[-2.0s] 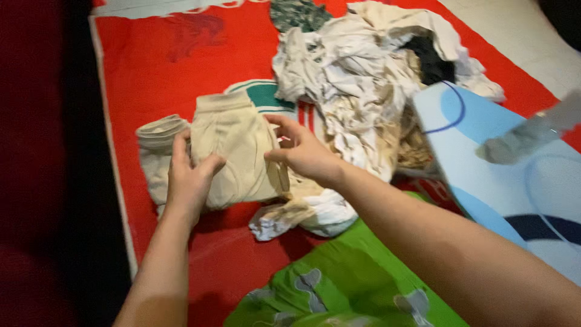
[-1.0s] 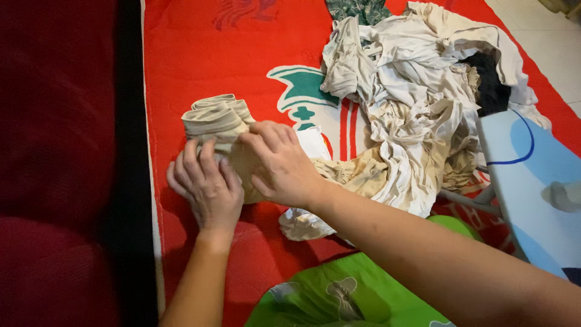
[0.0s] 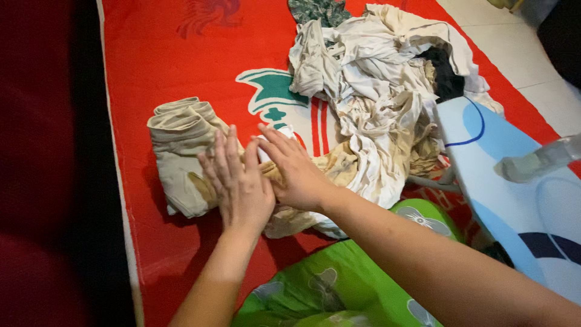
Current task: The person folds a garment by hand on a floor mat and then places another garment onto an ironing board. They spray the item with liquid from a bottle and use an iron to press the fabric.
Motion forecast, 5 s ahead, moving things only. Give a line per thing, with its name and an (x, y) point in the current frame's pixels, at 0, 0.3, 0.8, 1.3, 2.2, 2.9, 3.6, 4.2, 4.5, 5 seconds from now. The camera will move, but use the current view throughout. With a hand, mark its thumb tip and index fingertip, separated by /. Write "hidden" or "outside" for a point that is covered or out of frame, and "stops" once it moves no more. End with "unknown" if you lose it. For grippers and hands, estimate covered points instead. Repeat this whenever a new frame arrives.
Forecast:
folded beige underwear: (187, 163) (187, 163) (187, 163) (187, 163) (187, 163) (217, 169) (242, 174) (241, 180) (259, 171) (275, 148)
wrinkled beige briefs: (329, 166) (329, 166) (329, 166) (325, 176) (422, 163) (338, 168) (312, 140) (298, 131) (323, 136) (365, 134)
left hand: (260, 173)/(253, 140) (294, 203)/(290, 173) (346, 177)/(339, 154) (333, 166)/(327, 156) (355, 151)/(339, 129) (260, 158)/(229, 126) (223, 159)/(209, 145) (246, 163)/(221, 152) (254, 148)/(239, 140) (251, 120)/(241, 118)
right hand: (266, 182)/(256, 137) (317, 180)/(311, 137) (359, 182)/(360, 148) (373, 175)/(377, 150) (383, 141)/(381, 138) (318, 126)/(321, 122) (249, 169)/(255, 130) (255, 166)/(259, 144) (271, 152)/(284, 117) (295, 149)/(299, 139)

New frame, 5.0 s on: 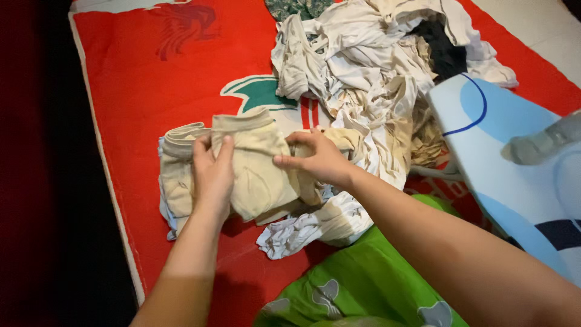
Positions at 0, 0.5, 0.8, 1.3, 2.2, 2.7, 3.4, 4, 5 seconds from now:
folded beige underwear: (256, 165) (293, 121) (280, 117) (262, 120) (254, 126) stops
wrinkled beige briefs: (334, 153) (307, 185) (307, 174) (308, 160) (430, 156) outside outside outside outside
left hand: (229, 138)/(221, 136) (280, 122)/(268, 98) (274, 127)/(261, 101) (258, 138)/(233, 123) (392, 193)/(390, 149) (558, 196)/(565, 170) outside outside outside
right hand: (278, 163)/(284, 150) (309, 124)/(317, 119) (314, 123)/(314, 108) (336, 125)/(328, 107) (468, 151)/(486, 115) outside outside outside outside

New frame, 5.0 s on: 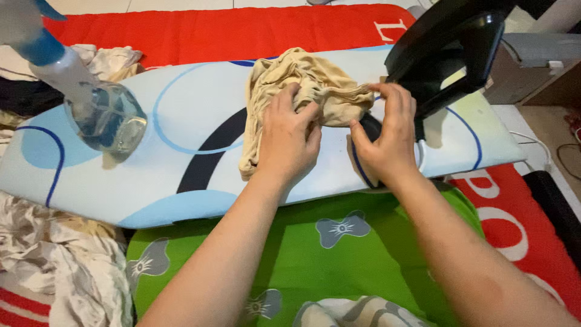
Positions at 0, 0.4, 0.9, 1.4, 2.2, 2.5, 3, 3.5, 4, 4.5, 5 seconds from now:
wrinkled beige briefs: (301, 95) (299, 95) (296, 95) (292, 102) (277, 104) (286, 110) (276, 122) (279, 122) (275, 107) (266, 109) (239, 81)
left hand: (317, 128)/(317, 113) (314, 131)/(314, 117) (310, 113)/(291, 85) (294, 140)/(272, 117) (203, 123)/(208, 128) (121, 68)/(147, 78) (240, 147)/(231, 150) (261, 130)/(249, 121) (248, 129)/(256, 120) (207, 115)/(205, 99) (153, 75)/(134, 69)
right hand: (356, 122)/(375, 88) (346, 125)/(361, 79) (346, 128)/(361, 108) (351, 134)/(367, 123) (362, 88)/(358, 73) (377, 41)/(352, 42) (326, 122)/(325, 102) (317, 116)/(330, 101) (326, 73)/(321, 75) (336, 63)/(323, 58) (340, 32)/(334, 27)

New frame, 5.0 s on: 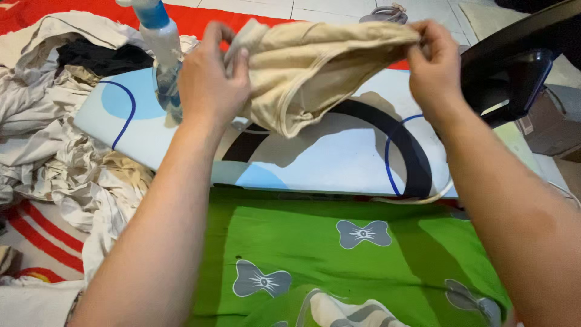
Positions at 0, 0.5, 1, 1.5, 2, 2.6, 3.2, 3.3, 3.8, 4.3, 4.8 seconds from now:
wrinkled beige briefs: (309, 71) (329, 118) (326, 115) (330, 113) (349, 98) (374, 102) (361, 102) (360, 102) (341, 98) (341, 106) (338, 127)
left hand: (243, 53)/(229, 46) (274, 177)/(281, 148) (288, 154)/(275, 128) (291, 150)/(279, 118) (325, 100)/(309, 59) (359, 115)/(353, 106) (354, 78)/(361, 94) (358, 90)/(358, 101) (330, 59)/(335, 70) (275, 55)/(281, 64) (311, 74)/(311, 83)
right hand: (406, 42)/(401, 37) (411, 109)/(416, 100) (409, 104)/(416, 104) (373, 149)/(407, 96) (377, 93)/(352, 99) (416, 50)/(379, 54) (382, 50)/(367, 42) (378, 52)/(365, 43) (368, 88)/(387, 78) (379, 94)/(385, 77) (366, 105)/(380, 81)

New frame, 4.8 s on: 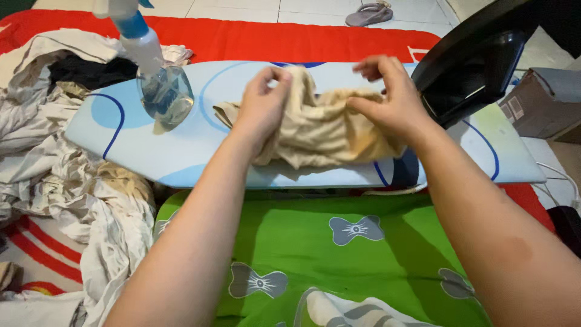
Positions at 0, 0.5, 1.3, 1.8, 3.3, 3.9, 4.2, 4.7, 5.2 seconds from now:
wrinkled beige briefs: (320, 125) (330, 143) (339, 96) (272, 109) (295, 112) (296, 114) (282, 108) (284, 111) (285, 115)
left hand: (289, 75)/(291, 84) (326, 111)/(319, 115) (320, 78)/(319, 81) (250, 111)/(233, 116) (253, 124)/(243, 95) (258, 112)/(245, 79) (329, 99)/(324, 95) (351, 76)/(341, 64) (353, 85)/(345, 96)
right hand: (345, 102)/(357, 78) (340, 114)/(328, 98) (374, 21)/(383, 2) (351, 118)/(355, 91) (366, 101)/(368, 103) (360, 121)/(374, 124) (360, 93)/(362, 112) (354, 122)/(358, 125) (365, 118)/(364, 122)

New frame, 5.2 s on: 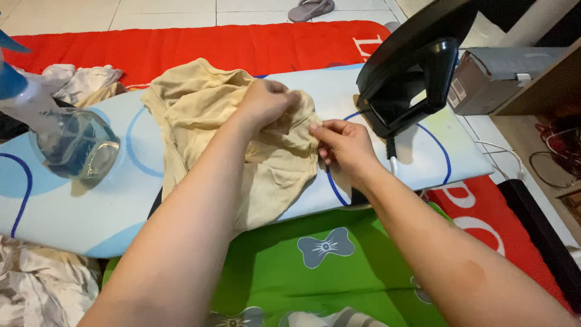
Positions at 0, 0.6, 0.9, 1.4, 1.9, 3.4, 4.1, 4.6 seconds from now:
wrinkled beige briefs: (227, 136) (258, 140) (254, 132) (251, 141) (262, 148) (253, 134) (248, 134) (245, 135)
left hand: (297, 93)/(291, 105) (274, 72)/(271, 52) (235, 112)/(223, 91) (207, 96)/(204, 91) (221, 89)/(214, 77) (204, 134)/(195, 133) (183, 114)/(182, 118) (169, 121)/(155, 116)
right hand: (315, 130)/(314, 133) (351, 128)/(359, 122) (274, 115)/(276, 94) (253, 111)/(258, 91) (230, 77)/(236, 57) (235, 190)/(225, 154) (233, 189)/(225, 155) (230, 206)/(223, 148)

